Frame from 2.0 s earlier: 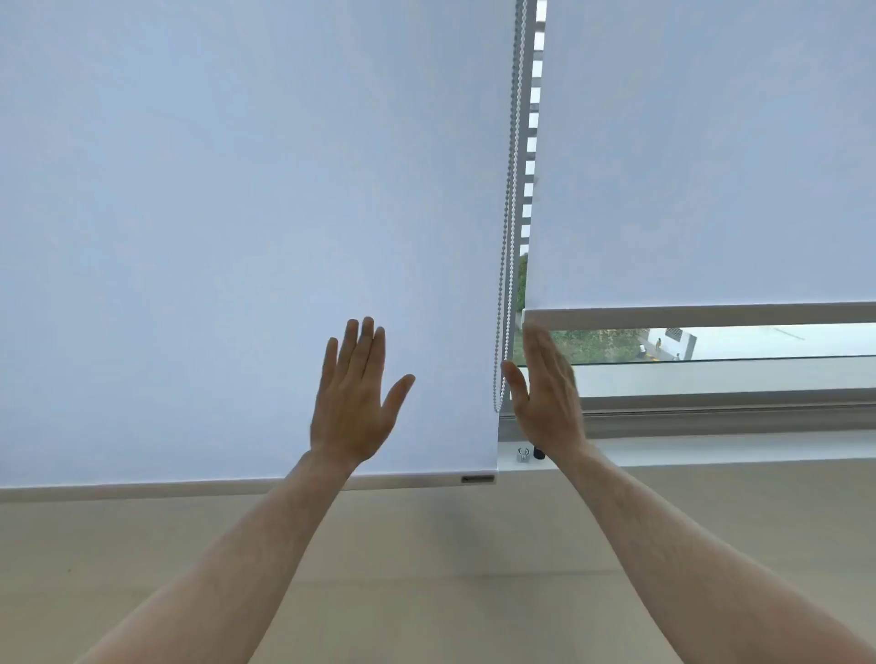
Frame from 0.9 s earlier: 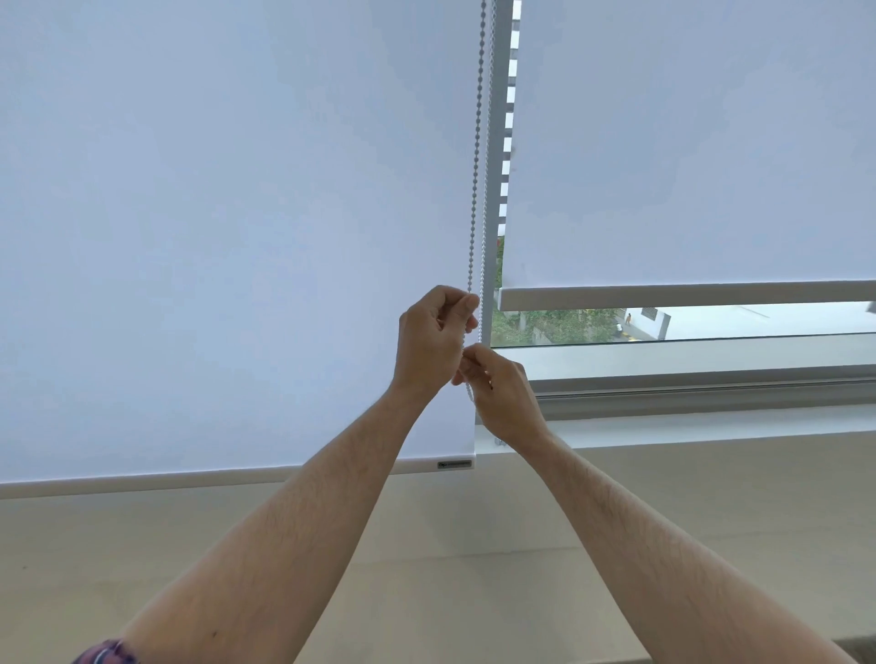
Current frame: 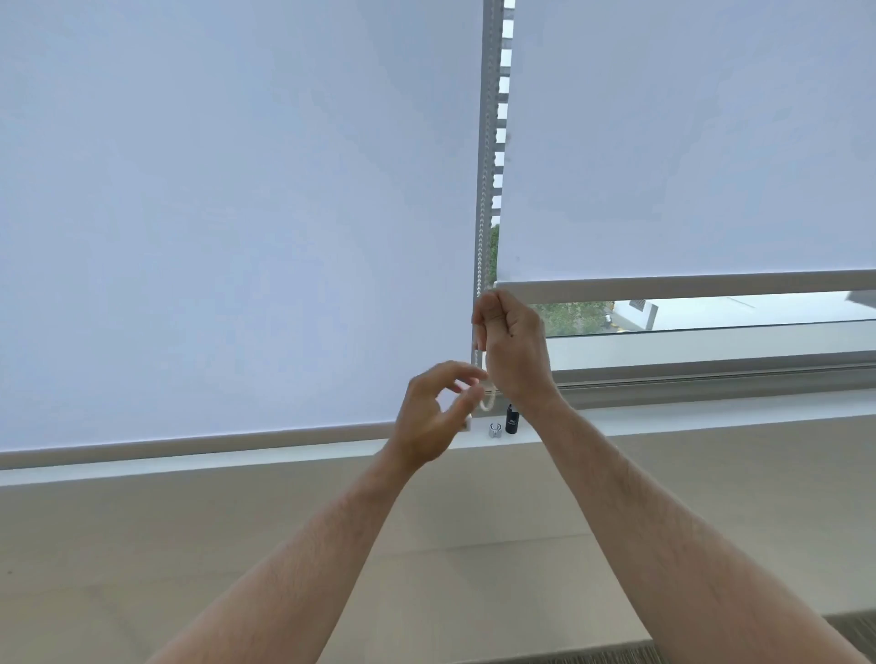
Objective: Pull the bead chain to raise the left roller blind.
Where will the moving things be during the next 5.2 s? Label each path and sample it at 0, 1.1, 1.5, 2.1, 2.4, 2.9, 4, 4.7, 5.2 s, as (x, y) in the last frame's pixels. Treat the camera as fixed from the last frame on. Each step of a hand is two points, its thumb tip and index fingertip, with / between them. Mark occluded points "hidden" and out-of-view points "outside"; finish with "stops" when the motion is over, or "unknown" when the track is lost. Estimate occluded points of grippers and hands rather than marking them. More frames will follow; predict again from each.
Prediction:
white bead chain: (482, 240) (487, 227) (486, 213) (471, 195) (479, 187) (490, 146) (493, 193) (487, 93) (490, 71)
white roller blind: (239, 219) (242, 183) (228, 163) (212, 115) (207, 78) (176, 10) outside outside hidden
left hand: (477, 381)/(486, 381) (478, 349)/(481, 359) (447, 329)/(455, 328) (480, 258)/(493, 267) (481, 313)/(495, 321) (495, 342)/(502, 359) (495, 249)/(500, 256) (478, 97)/(492, 105) (510, 95)/(522, 125)
right hand: (486, 294)/(475, 324) (491, 255)/(463, 271) (478, 253)/(465, 286) (477, 326)/(458, 361) (512, 228)/(479, 250) (496, 177)/(475, 217) (529, 145)/(486, 165) (509, 155)/(485, 186) (500, 227)/(471, 258)

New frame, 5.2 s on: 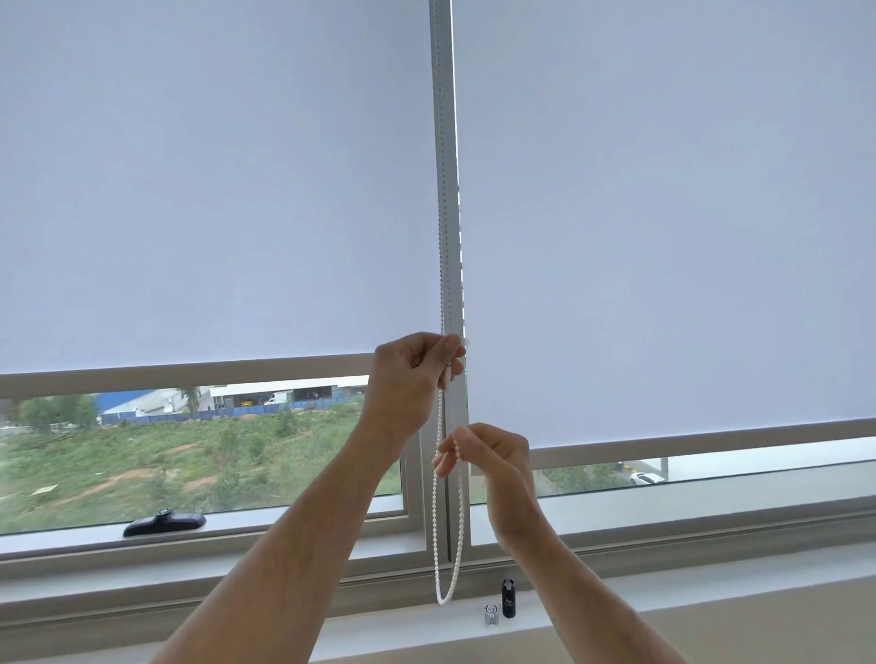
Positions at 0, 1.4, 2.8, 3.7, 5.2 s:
white bead chain: (443, 315) (456, 317) (447, 316) (447, 249) (446, 243)
white roller blind: (219, 185) (200, 87) outside outside outside
left hand: (454, 336)/(465, 354) (460, 257)/(473, 262) (430, 234)/(446, 252) (455, 273)/(463, 292) (463, 193)/(464, 212)
right hand: (456, 425)/(436, 450) (458, 369)/(449, 401) (459, 283)/(443, 316) (467, 131)/(435, 168) (479, 120)/(437, 163)

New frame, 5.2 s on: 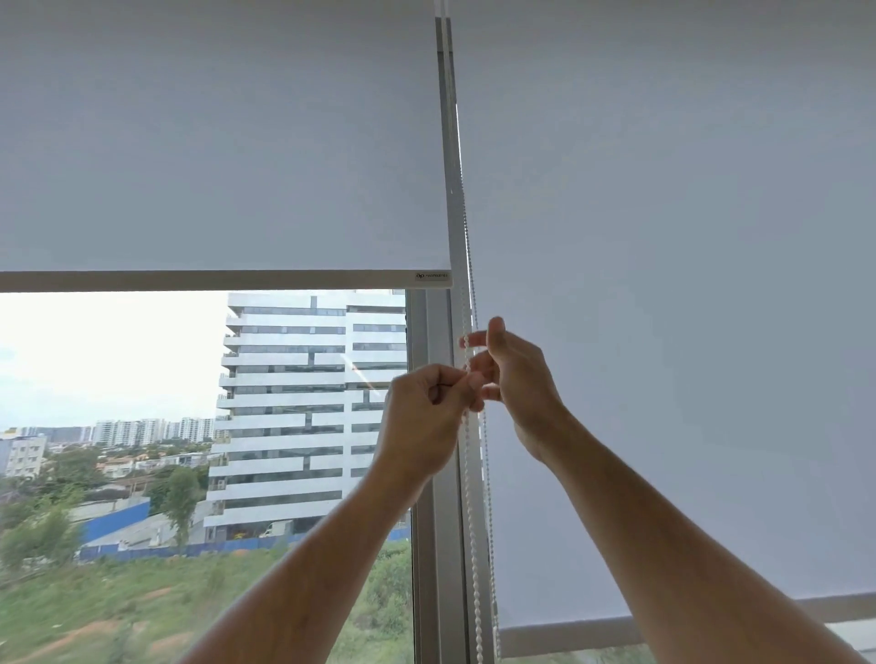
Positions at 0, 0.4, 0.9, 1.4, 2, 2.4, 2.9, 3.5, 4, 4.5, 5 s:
white bead chain: (467, 418) (469, 398) (452, 383) (452, 369) (456, 365) (445, 299) (449, 331) (443, 324) (450, 289) (462, 335) (468, 312)
white roller blind: (222, 140) (210, 116) (224, 108) (228, 99) (223, 95) (224, 85) (217, 70) (193, 54) (194, 37) (194, 6) outside
left hand: (481, 376)/(482, 391) (477, 410)/(479, 433) (431, 297)/(452, 314) (461, 316)/(471, 332) (461, 389)/(472, 407) (416, 323)/(438, 357) (447, 269)/(462, 285) (446, 334)/(458, 355) (423, 315)/(438, 345) (463, 295)/(468, 309) (482, 336)/(486, 359)
right hand: (492, 317)/(458, 346) (464, 315)/(438, 327) (464, 362)/(443, 393) (459, 379)/(433, 411) (454, 282)/(432, 313) (447, 315)/(427, 351) (443, 355)/(423, 397) (460, 251)/(426, 285) (451, 298)/(434, 332) (459, 356)/(440, 399) (495, 258)/(466, 288)

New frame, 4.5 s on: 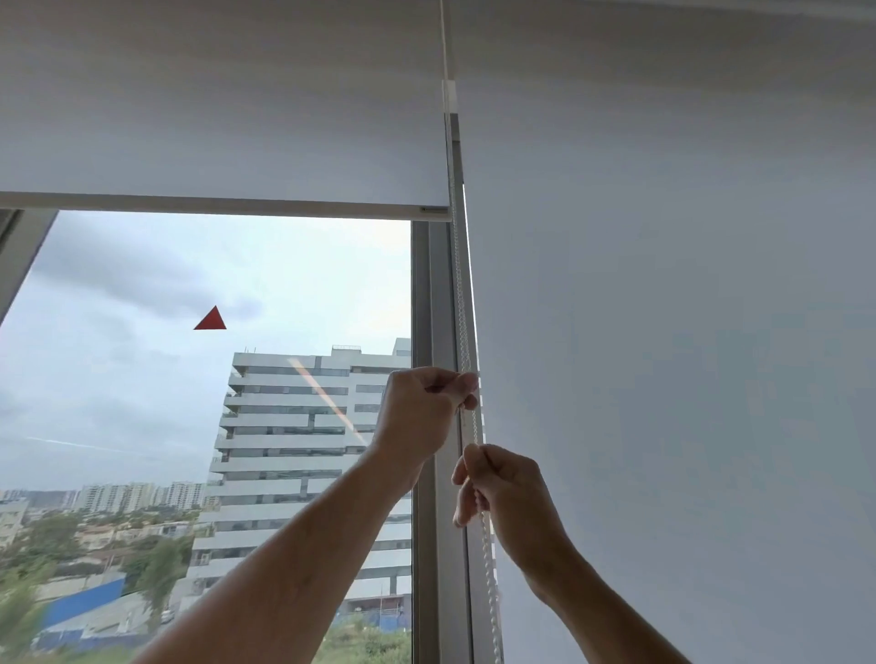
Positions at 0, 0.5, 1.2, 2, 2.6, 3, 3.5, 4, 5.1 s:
white bead chain: (474, 418) (480, 392) (464, 395) (472, 403) (461, 320) (459, 342) (471, 364) (483, 358) (466, 362)
white roller blind: (222, 104) (211, 84) (222, 69) (230, 55) (211, 35) (220, 31) (221, 31) (207, 15) (241, 18)
left hand: (475, 374)/(480, 389) (495, 419)/(500, 445) (439, 363)/(460, 390) (482, 360)/(492, 381) (430, 364)/(449, 403) (449, 289)/(461, 313) (473, 321)/(477, 335) (494, 384)/(494, 402) (476, 314)/(484, 334)
right hand: (471, 440)/(449, 492) (507, 335)/(476, 364) (474, 357)/(457, 394) (496, 321)/(465, 358) (460, 334)/(443, 358) (460, 361)/(443, 394) (477, 344)/(444, 389) (473, 288)/(457, 319) (467, 375)/(450, 412)

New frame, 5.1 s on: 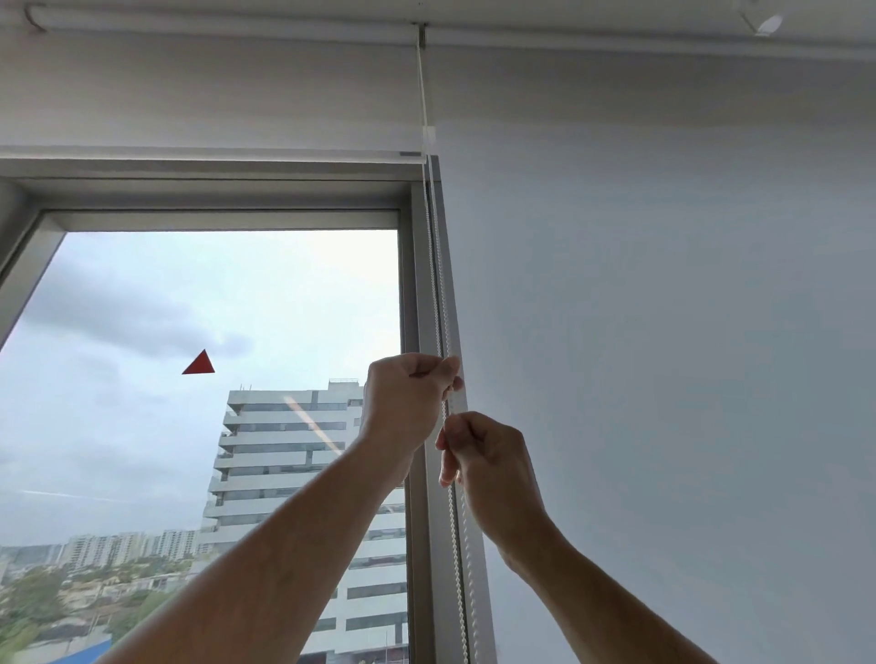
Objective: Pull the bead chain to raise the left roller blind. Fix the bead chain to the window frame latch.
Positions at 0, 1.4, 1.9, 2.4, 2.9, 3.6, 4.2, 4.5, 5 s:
white bead chain: (446, 404) (457, 459) (466, 581) outside outside outside outside outside outside
left hand: (454, 355)/(463, 375) (471, 488)/(472, 483) (477, 632)/(474, 610) outside outside outside outside outside outside
right hand: (448, 417)/(431, 456) (453, 416)/(434, 431) (456, 547)/(458, 548) outside outside outside outside outside outside

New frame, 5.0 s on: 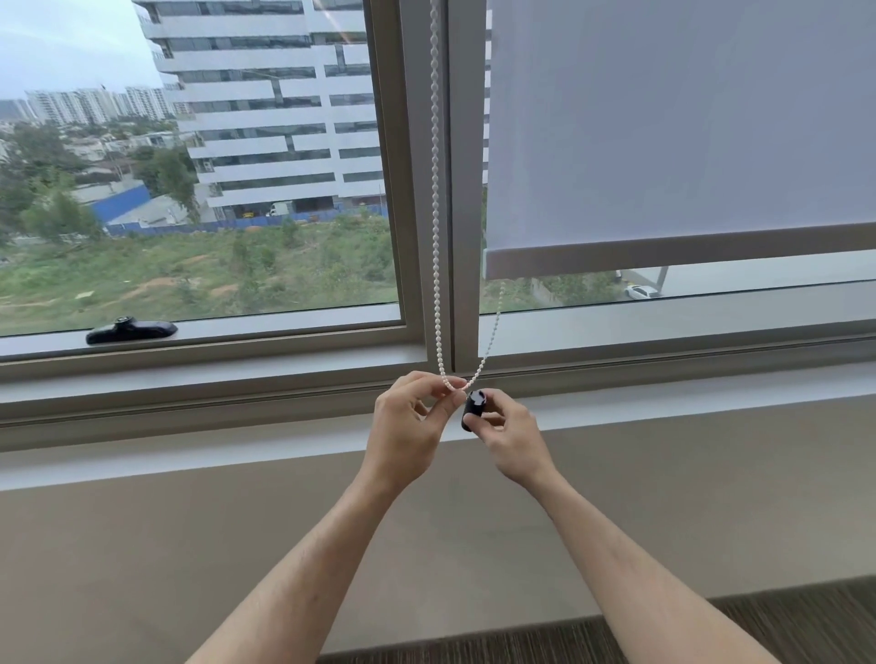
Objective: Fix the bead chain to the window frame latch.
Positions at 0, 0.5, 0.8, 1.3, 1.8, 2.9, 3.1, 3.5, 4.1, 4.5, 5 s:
white bead chain: (437, 233) (416, 231) (418, 231) (463, 224) (470, 224) (474, 240) (465, 241) (469, 239) (468, 231) (496, 220) (495, 212)
small black latch piece: (474, 407) (461, 407) (463, 408) (463, 407) (459, 398) (450, 387) (444, 381) (432, 375) (441, 377) stops
silver binder clip: (496, 419) (496, 419) (496, 419) (496, 419) (496, 419) (496, 419) (496, 419) (495, 417) (478, 370) (476, 331) (459, 346)
left hand: (461, 391)/(468, 387) (459, 397)/(465, 394) (458, 395)/(462, 391) (445, 371)/(461, 360) (475, 391)/(474, 360) (464, 386)/(465, 357) (462, 384)/(460, 355) (453, 388)/(455, 356) (461, 389)/(459, 351) (464, 386)/(457, 349) (467, 379)/(460, 345)
right hand: (466, 418)/(466, 406) (448, 409)/(448, 391) (448, 407)/(473, 359) (449, 406)/(461, 371) (457, 395)/(472, 363) (503, 421)/(517, 414) (501, 422)/(517, 412) (489, 426)/(493, 414) (469, 379)/(472, 370) (477, 342)/(463, 319) (469, 351)/(455, 331)

